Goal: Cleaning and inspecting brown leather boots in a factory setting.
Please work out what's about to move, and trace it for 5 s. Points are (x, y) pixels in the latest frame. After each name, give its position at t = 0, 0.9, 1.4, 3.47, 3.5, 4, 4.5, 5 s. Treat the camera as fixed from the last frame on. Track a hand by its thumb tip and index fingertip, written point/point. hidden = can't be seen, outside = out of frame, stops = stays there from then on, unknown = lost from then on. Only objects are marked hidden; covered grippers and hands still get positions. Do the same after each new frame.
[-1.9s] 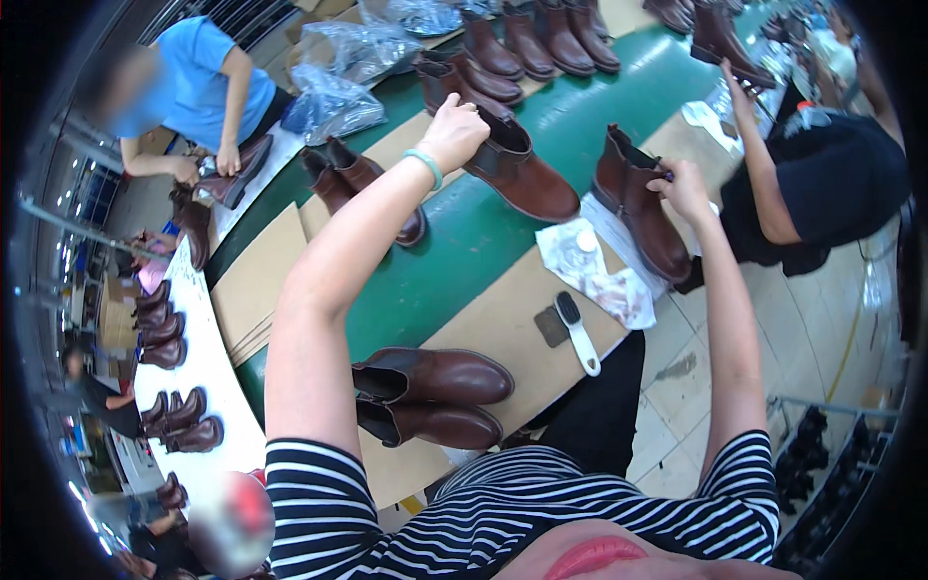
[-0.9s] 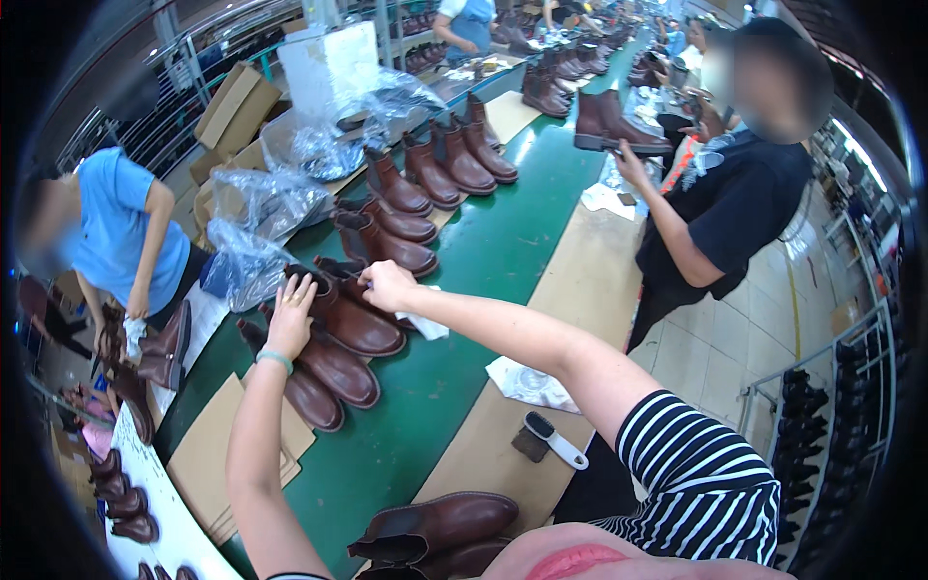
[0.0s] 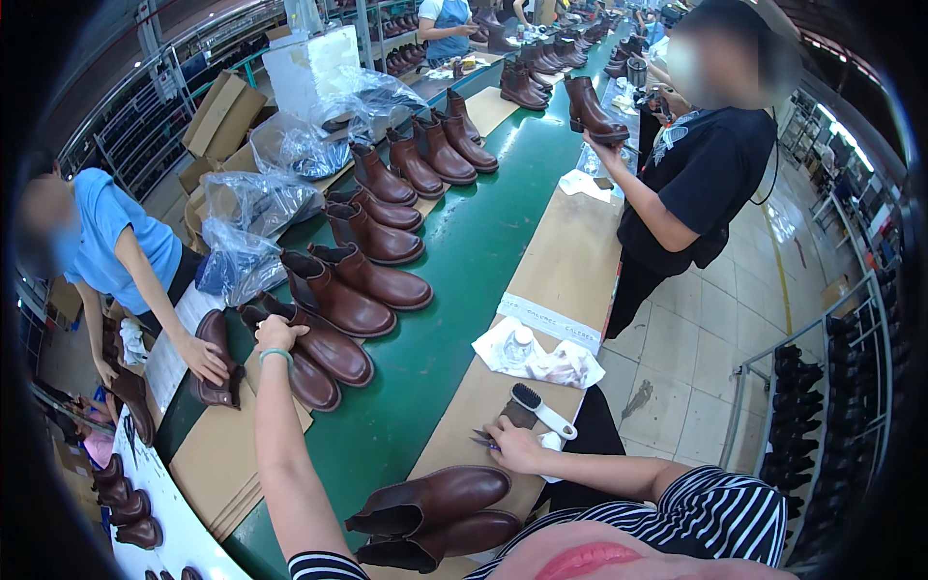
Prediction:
pair of brown leather boots: (315, 357) (274, 393) (286, 383) (287, 459) stops
white wiping cloth: (551, 447) (558, 460) (552, 462) (563, 469) (563, 470) (530, 501) (452, 490) (523, 507)
purple thread snips: (487, 441) (501, 436) (496, 434) (514, 451) stops
left hand: (306, 332)/(288, 322) (266, 366)/(251, 365) (275, 356)/(261, 356) outside/(358, 573) outside/(365, 570) (392, 528)/(383, 519) (396, 491)/(402, 498) (414, 540)/(410, 551)
right hand: (494, 451)/(489, 430) (502, 448)/(494, 420) (496, 446)/(490, 417) (513, 441)/(505, 429) (515, 439)/(506, 431) (501, 488)/(481, 476) (420, 482)/(415, 464) (496, 501)/(488, 499)

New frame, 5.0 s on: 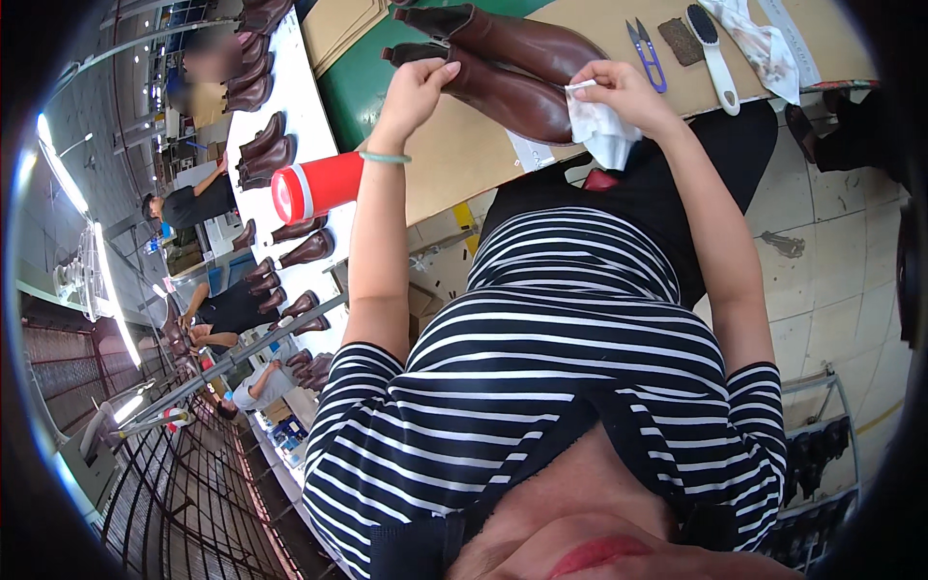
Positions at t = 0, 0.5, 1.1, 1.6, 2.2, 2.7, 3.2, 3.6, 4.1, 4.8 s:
brown leather ankle boot: (519, 43) (519, 43) (519, 43) (519, 43) (457, 65) (431, 50) (468, 51) (469, 71) (459, 55) (466, 66)
brown leather ankle boot: (500, 96) (486, 89) (492, 91) (458, 105) (448, 95) (394, 49) (394, 49) (394, 49) (394, 49) (403, 74)
white wiping cloth: (602, 128) (531, 90) (634, 117) (537, 10) (476, 12) outside (528, 5) (463, 30) (481, 27) (416, 5)
left hand: (457, 67)/(448, 83) (466, 60)/(469, 70) (520, 101)/(453, 79) (434, 16)/outside (439, 31)/(424, 10) (404, 28)/(387, 9) (441, 38)/(419, 18) (439, 59)/(388, 43) (423, 45)/(377, 28) (407, 74)/(358, 75)
right hand: (580, 92)/(574, 86) (509, 50)/(516, 40) (596, 84)/(603, 82) outside outside outside outside (430, 41)/(435, 36) (452, 27)/(459, 22) (391, 36)/(400, 36)

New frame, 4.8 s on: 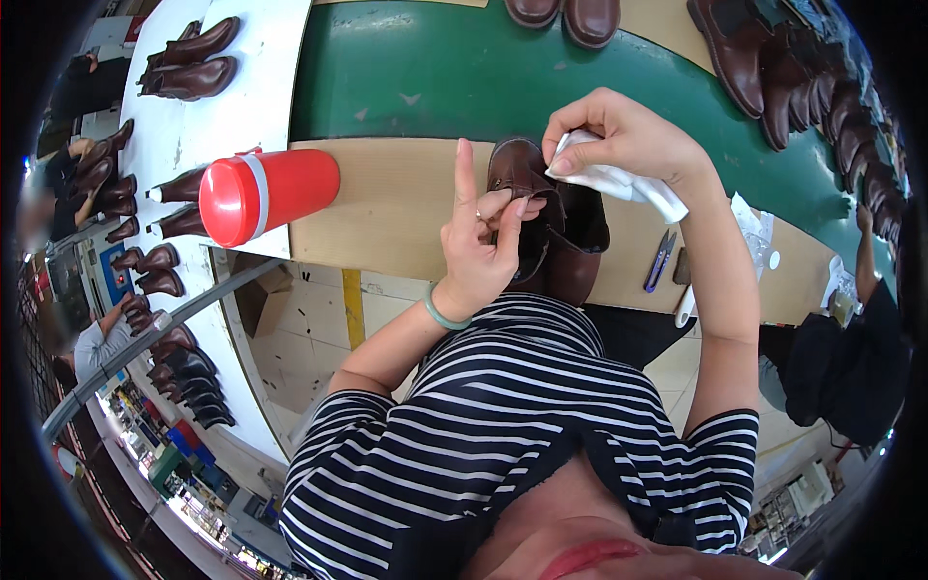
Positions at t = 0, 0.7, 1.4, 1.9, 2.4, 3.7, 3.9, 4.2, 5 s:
brown leather ankle boot: (579, 239) (579, 239) (555, 221) (566, 202) (571, 214) (586, 205) (586, 205) (586, 205) (585, 213)
brown leather ankle boot: (518, 203) (520, 225) (483, 204) (461, 180) (428, 199) (436, 205) stops
white wiping cloth: (616, 178) (621, 226) (608, 329) (590, 322) (635, 328) (574, 229) (593, 234) (593, 232) (648, 231)
left hand: (518, 203)/(457, 146) (491, 189)/(429, 131) (502, 264)/(474, 230) (472, 236)/(447, 211) (430, 265)/(385, 244) (541, 163)/(520, 127) (542, 167)/(521, 128) (543, 165)/(521, 125) (555, 160)/(514, 125)
right hand: (558, 172)/(557, 167) (555, 193)/(556, 182) (613, 281)/(603, 281) (584, 286)/(573, 276) (642, 297)/(641, 284) (550, 191)/(551, 185) (569, 194)/(570, 191) (571, 194)/(572, 191) (641, 202)/(645, 193)

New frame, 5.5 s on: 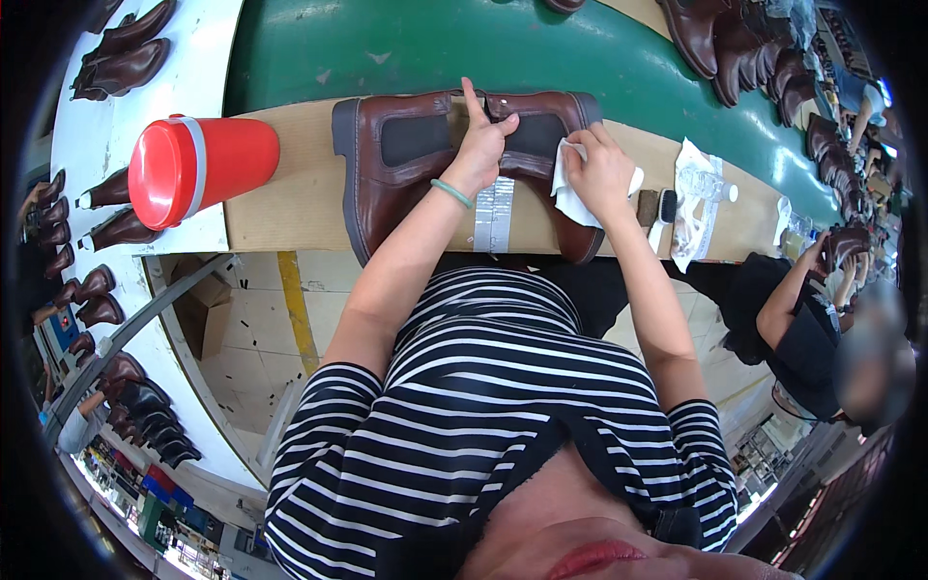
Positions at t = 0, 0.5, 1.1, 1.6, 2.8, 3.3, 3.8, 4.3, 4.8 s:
brown leather ankle boot: (552, 152) (556, 149) (564, 156) (567, 155) (554, 166) (554, 146) (559, 143) stops
white wiping cloth: (580, 188) (571, 155) (683, 269) (701, 198) (693, 215) (598, 196) (553, 198) stops
left hand: (518, 119)/(465, 83) (493, 94)/(467, 85) (516, 123)/(484, 107) (520, 140)/(501, 102) (518, 148)/(509, 116) (508, 112)/(516, 112) (506, 116)/(513, 123) (509, 115)/(517, 124) (509, 119)/(518, 132)
right hand: (569, 145)/(570, 139) (553, 115)/(553, 111) (685, 242)/(686, 236) (725, 178)/(726, 175) (724, 200)/(718, 192) (596, 156)/(596, 148) (538, 152)/(537, 146) (537, 149)/(538, 144) (546, 148)/(546, 144)

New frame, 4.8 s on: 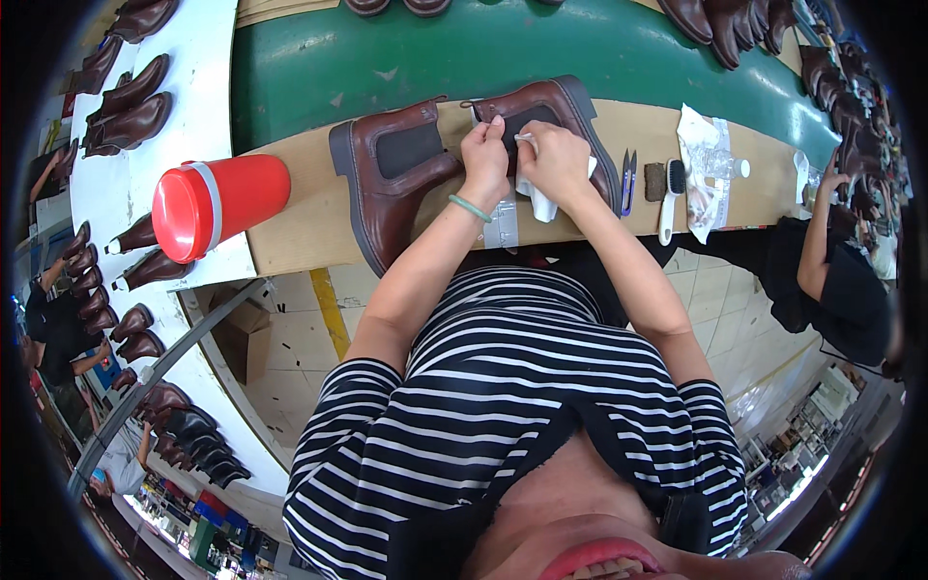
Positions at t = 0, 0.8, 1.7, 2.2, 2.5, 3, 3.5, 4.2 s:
brown leather ankle boot: (551, 128) (555, 127) (544, 137) (538, 133) (539, 139) (553, 146) stops
white wiping cloth: (544, 188) (547, 195) (585, 192) (564, 161) (592, 193) (471, 178) (481, 172) (511, 176)
left hand: (497, 119)/(508, 130) (503, 113)/(527, 121) (499, 117)/(529, 117) (499, 113)/(531, 116) (488, 161)/(493, 148) (417, 202)/(344, 150) stops
right hand: (535, 141)/(535, 137) (536, 146)/(538, 139) (559, 138)/(563, 131) (549, 126)/(553, 120) (557, 158)/(554, 152) (435, 153)/(433, 150) (444, 150)/(445, 141) (473, 142)/(469, 139)

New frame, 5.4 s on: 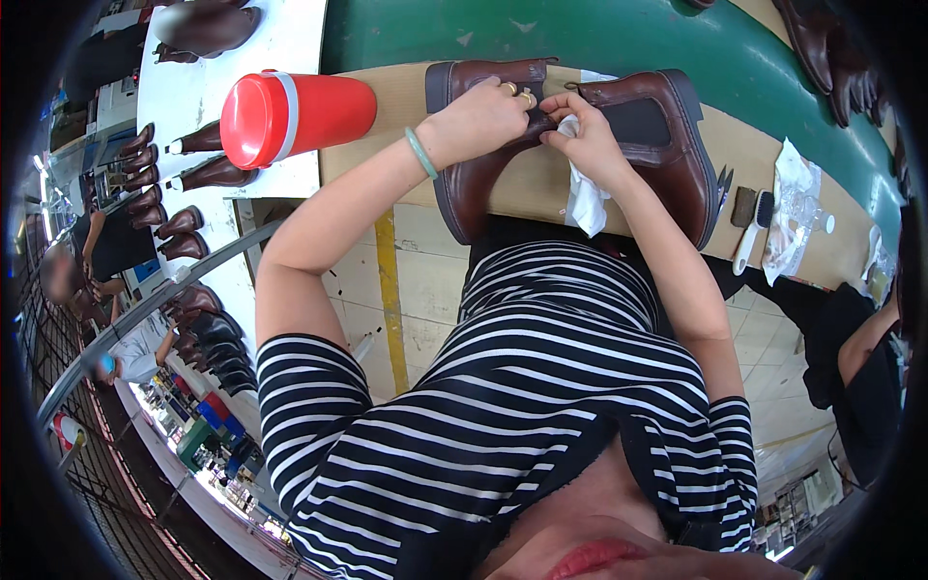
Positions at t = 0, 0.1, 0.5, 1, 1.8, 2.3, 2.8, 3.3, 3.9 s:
white wiping cloth: (583, 188) (582, 190) (585, 189) (585, 188) (585, 188) (585, 187) (585, 184) (571, 108) (567, 109)
left hand: (508, 122)/(508, 119) (507, 125)/(509, 120) (489, 114)/(499, 110) (497, 114)/(515, 102) (496, 107)/(512, 95) (504, 115)/(526, 105) (491, 106)/(498, 84) (540, 88)/(535, 64) (542, 80)/(536, 68)
right hand: (546, 139)/(546, 110) (545, 139)/(545, 110) (547, 139)/(547, 112) (546, 139)/(544, 113) (547, 139)/(545, 114) (548, 139)/(545, 114) (552, 128)/(551, 107) (549, 57)/(550, 48) (552, 64)/(553, 54)

